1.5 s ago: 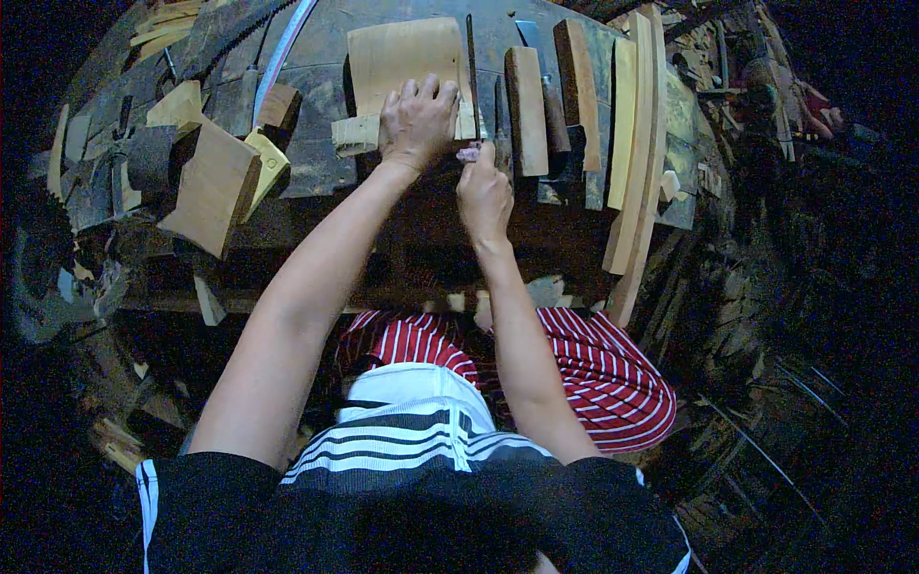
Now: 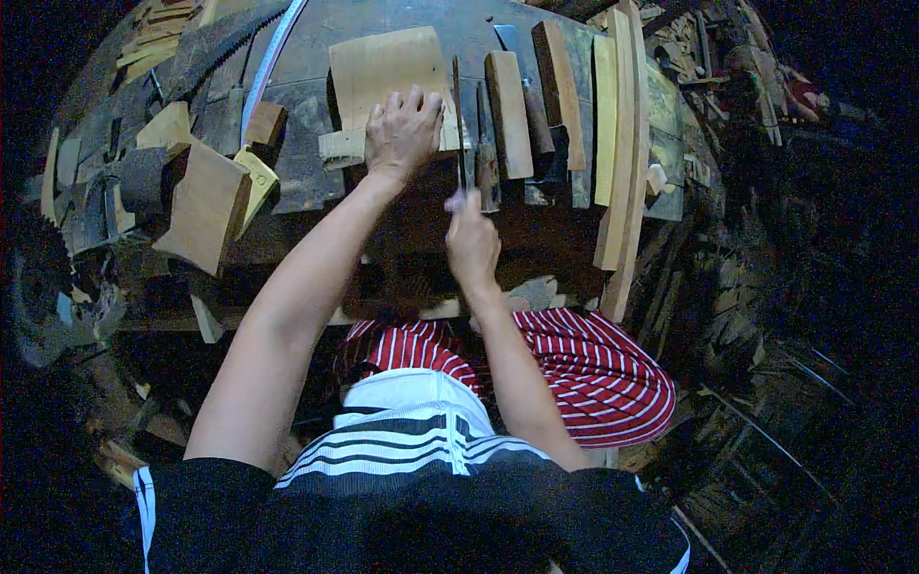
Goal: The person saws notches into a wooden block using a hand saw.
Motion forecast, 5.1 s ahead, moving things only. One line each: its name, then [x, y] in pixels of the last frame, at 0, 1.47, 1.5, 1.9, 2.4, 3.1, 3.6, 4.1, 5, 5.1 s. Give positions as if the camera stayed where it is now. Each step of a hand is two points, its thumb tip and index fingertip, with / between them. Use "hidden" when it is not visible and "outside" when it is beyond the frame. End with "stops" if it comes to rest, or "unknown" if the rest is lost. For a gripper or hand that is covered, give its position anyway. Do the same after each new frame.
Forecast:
small hand saw with cloth-wrapped handle: [461, 143] [460, 130] [460, 116] [460, 124] [459, 99] [464, 143] [463, 128] [464, 94] [462, 147] [464, 146]
left hand: [437, 112]/[428, 107] [440, 113]/[429, 105] [441, 112]/[430, 105] [442, 111]/[430, 105] [438, 112]/[429, 106] [436, 115]/[428, 105] [440, 113]/[433, 104] [442, 120]/[434, 111] [450, 113]/[431, 104] [447, 129]/[431, 109]
right hand: [457, 205]/[463, 197] [459, 196]/[464, 189] [460, 188]/[464, 181] [461, 191]/[467, 183] [454, 180]/[465, 167] [455, 199]/[464, 188] [457, 195]/[465, 181] [456, 173]/[465, 161] [463, 219]/[478, 200] [469, 215]/[482, 198]

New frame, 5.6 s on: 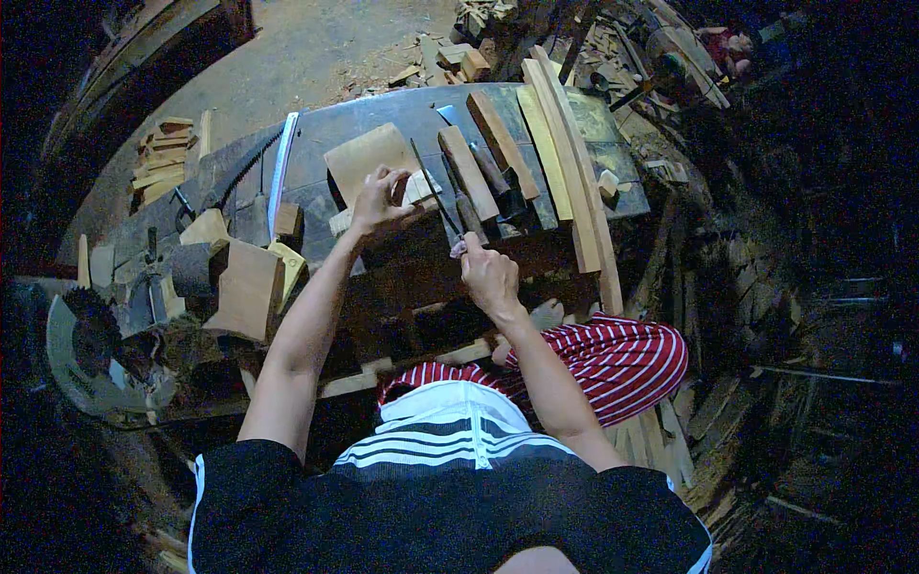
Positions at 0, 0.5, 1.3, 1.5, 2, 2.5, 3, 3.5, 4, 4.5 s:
small hand saw with cloth-wrapped handle: [441, 204] [443, 185] [488, 136] [486, 137] [459, 186] [439, 194] [437, 189] [431, 175] [431, 176] [445, 215]
pale notched wooden block: [383, 204] [408, 194] [422, 217] [420, 218] [397, 210] stops
left hand: [412, 208]/[406, 173] [429, 202]/[418, 171] [439, 238]/[436, 191] [438, 242]/[436, 195] [423, 214]/[417, 184] stops
right hand: [467, 254]/[472, 247] [474, 252]/[477, 245] [470, 210]/[462, 207] [472, 212]/[467, 210] [470, 237]/[474, 228] [454, 244]/[460, 234] [451, 226]/[456, 226] [445, 227]/[449, 220] [449, 226]/[454, 221] [458, 256]/[465, 250]

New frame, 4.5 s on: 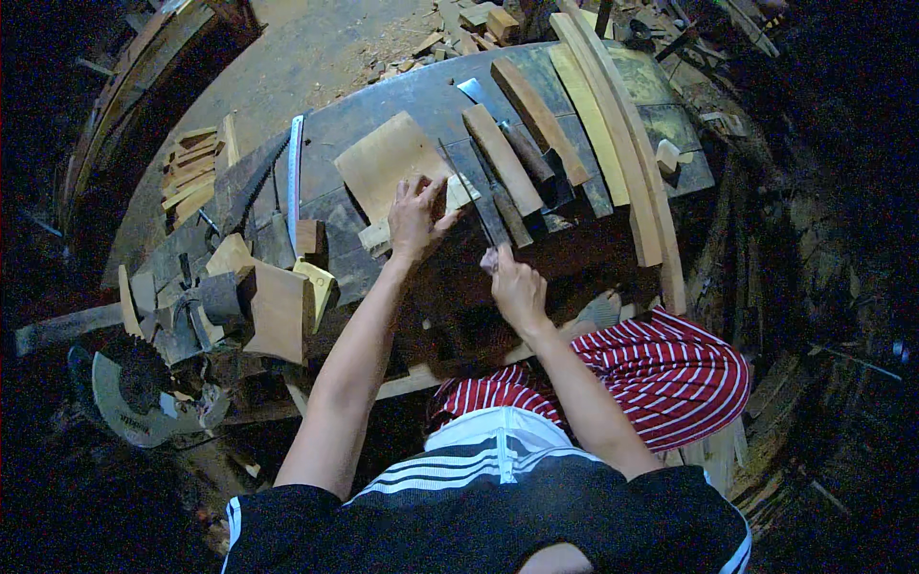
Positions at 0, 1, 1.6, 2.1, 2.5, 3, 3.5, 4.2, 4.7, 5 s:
small hand saw with cloth-wrapped handle: [475, 210] [453, 165] [459, 184] [465, 195] [470, 201] [461, 180] [456, 164] [477, 203] [540, 152] [643, 95]
pale notched wooden block: [416, 215] [419, 213] [416, 212] [416, 213] [417, 212] [418, 210] [420, 211] [421, 214] [416, 222] [410, 242]
left hand: [456, 214]/[443, 180] [456, 209]/[444, 175] [451, 214]/[439, 181] [451, 212]/[438, 178] [452, 210]/[439, 178] [454, 202]/[439, 169] [461, 207]/[443, 176] [456, 214]/[446, 182] [445, 221]/[435, 187] [452, 242]/[439, 206]
right hand: [493, 255]/[501, 248] [479, 226]/[484, 215] [481, 237]/[486, 225] [480, 235]/[486, 225] [482, 241]/[491, 237] [486, 234]/[491, 226] [481, 217]/[487, 210] [497, 258]/[500, 246] [563, 205]/[553, 195] [634, 118]/[630, 121]

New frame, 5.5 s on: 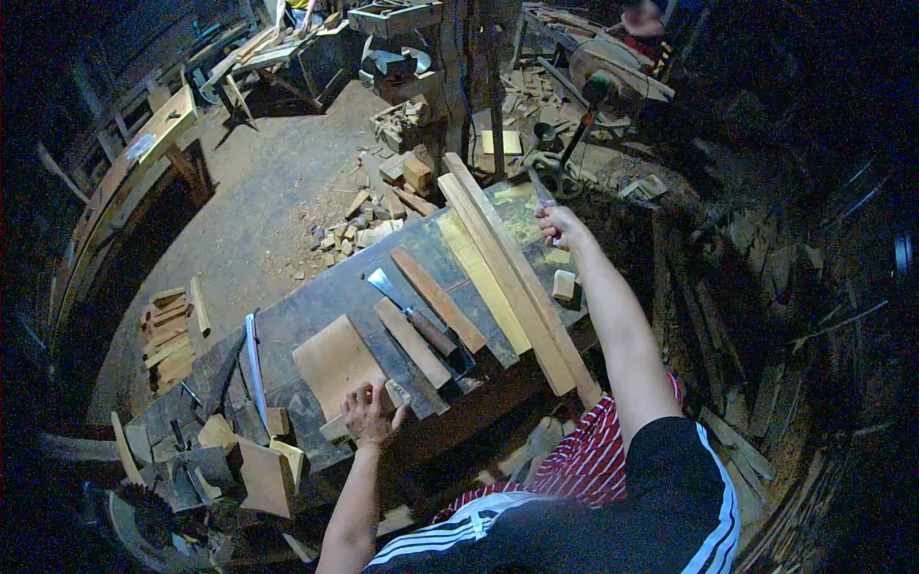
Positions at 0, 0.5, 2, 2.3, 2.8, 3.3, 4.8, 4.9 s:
small hand saw with cloth-wrapped handle: [541, 191] [540, 189] [542, 195] [538, 193] [535, 193] [535, 195] [414, 349] [400, 363]
right hand: [540, 212]/[537, 215] [537, 209]/[534, 212] [534, 207]/[537, 217] [532, 201]/[533, 211] [532, 201]/[529, 205] [529, 205]/[529, 213] [432, 362]/[426, 366] [421, 381]/[418, 386]

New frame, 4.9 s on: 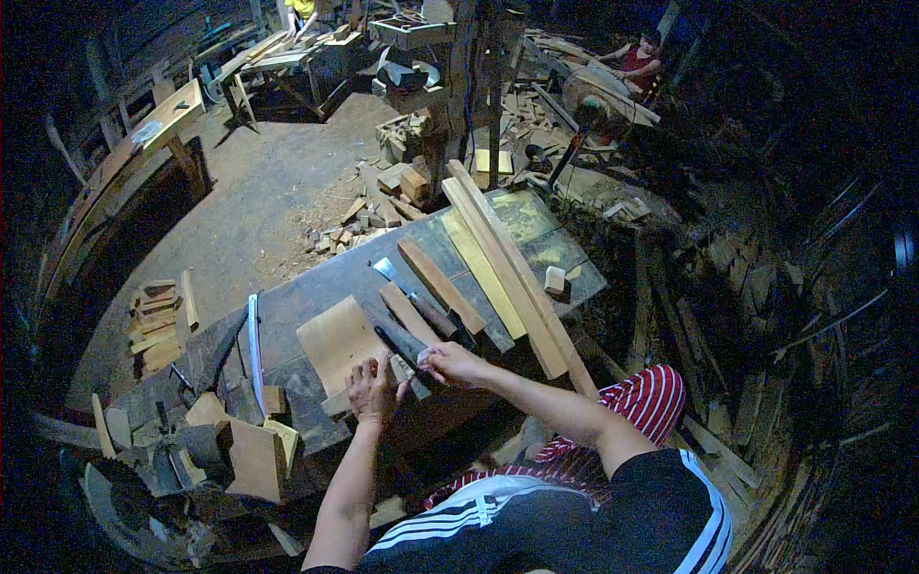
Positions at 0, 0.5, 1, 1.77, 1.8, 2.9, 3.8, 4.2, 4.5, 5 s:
small hand saw with cloth-wrapped handle: [404, 342] [424, 350] [492, 251] [535, 200] [534, 200] [523, 193] [525, 194] [523, 195] [517, 191] [409, 313]
right hand: [424, 359]/[420, 364] [439, 374]/[432, 379] [500, 275]/[493, 278] [537, 211]/[536, 215] [538, 211]/[536, 214] [521, 205]/[523, 208] [521, 210]/[527, 213] [518, 209]/[523, 212] [519, 209]/[518, 212] [433, 348]/[437, 342]

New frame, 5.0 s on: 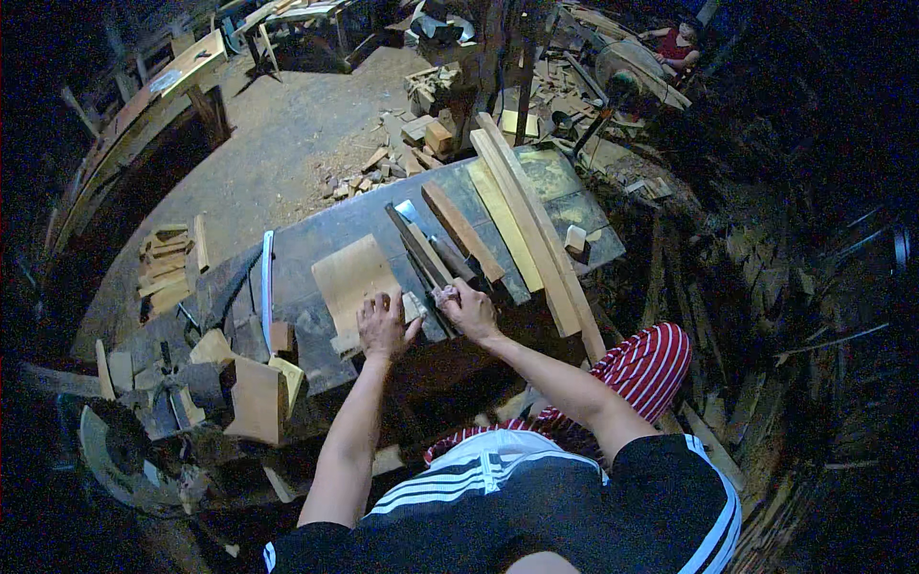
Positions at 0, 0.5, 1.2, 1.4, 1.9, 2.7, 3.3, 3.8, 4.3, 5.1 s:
small hand saw with cloth-wrapped handle: [425, 258] [437, 294] [416, 292] [423, 312] [421, 314] [420, 283] [419, 286] [419, 285] [427, 302] [438, 322]
left hand: [418, 320]/[398, 291] [418, 317]/[397, 287] [416, 316]/[401, 293] [414, 318]/[399, 295] [412, 322]/[397, 302] [424, 316]/[410, 292] [421, 317]/[408, 295] [413, 287]/[405, 282] [399, 276]/[392, 285] [398, 275]/[391, 283]
right hand: [446, 296]/[451, 290] [466, 327]/[465, 322] [446, 337]/[446, 325] [451, 354]/[452, 345] [445, 352]/[449, 349] [441, 328]/[445, 318] [443, 331]/[447, 326] [436, 324]/[441, 318] [439, 338]/[446, 334] [448, 353]/[451, 343]

